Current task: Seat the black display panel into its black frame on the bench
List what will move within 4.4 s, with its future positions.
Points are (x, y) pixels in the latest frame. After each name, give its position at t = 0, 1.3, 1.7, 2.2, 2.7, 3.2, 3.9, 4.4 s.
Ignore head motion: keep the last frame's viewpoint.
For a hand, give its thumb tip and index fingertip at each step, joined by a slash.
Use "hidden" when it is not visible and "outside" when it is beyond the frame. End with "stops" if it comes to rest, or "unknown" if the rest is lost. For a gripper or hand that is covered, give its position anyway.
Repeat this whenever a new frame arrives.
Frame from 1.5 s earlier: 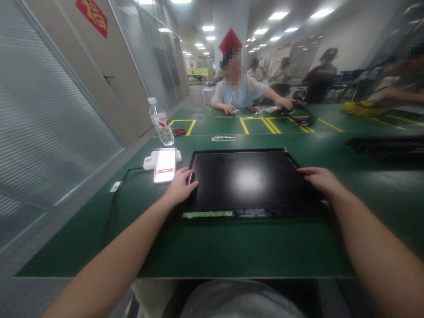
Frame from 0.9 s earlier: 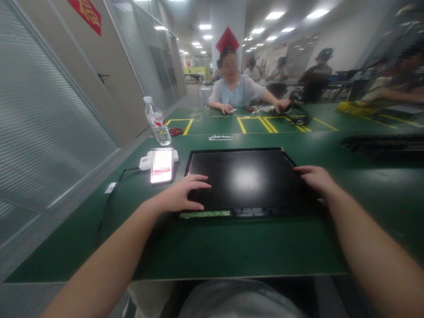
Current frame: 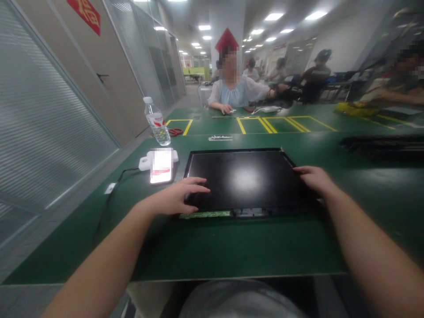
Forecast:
left hand: (193, 209)/(208, 193) (198, 209)/(209, 193) (198, 208)/(211, 199) (199, 208)/(210, 197) (191, 183)/(189, 175) (185, 182)/(185, 182) (184, 178)/(192, 173) (184, 172)/(184, 167)

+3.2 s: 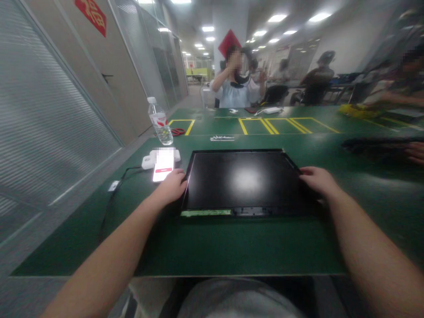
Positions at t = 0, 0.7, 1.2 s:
left hand: (187, 181)/(187, 181) (186, 177)/(193, 173) (186, 171)/(186, 166)

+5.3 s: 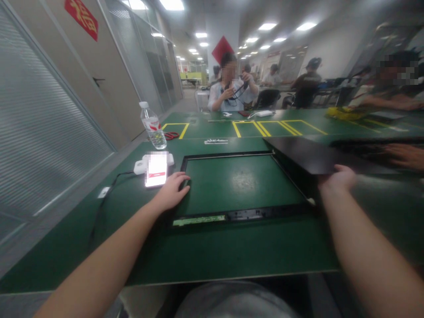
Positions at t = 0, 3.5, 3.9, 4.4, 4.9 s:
black display panel: (306, 155) (237, 173) (224, 168) (233, 179) (234, 179)
right hand: (330, 166)/(336, 164) (292, 164)/(284, 166) (290, 166)/(286, 162) (293, 167)/(292, 165) (294, 170)/(291, 168)

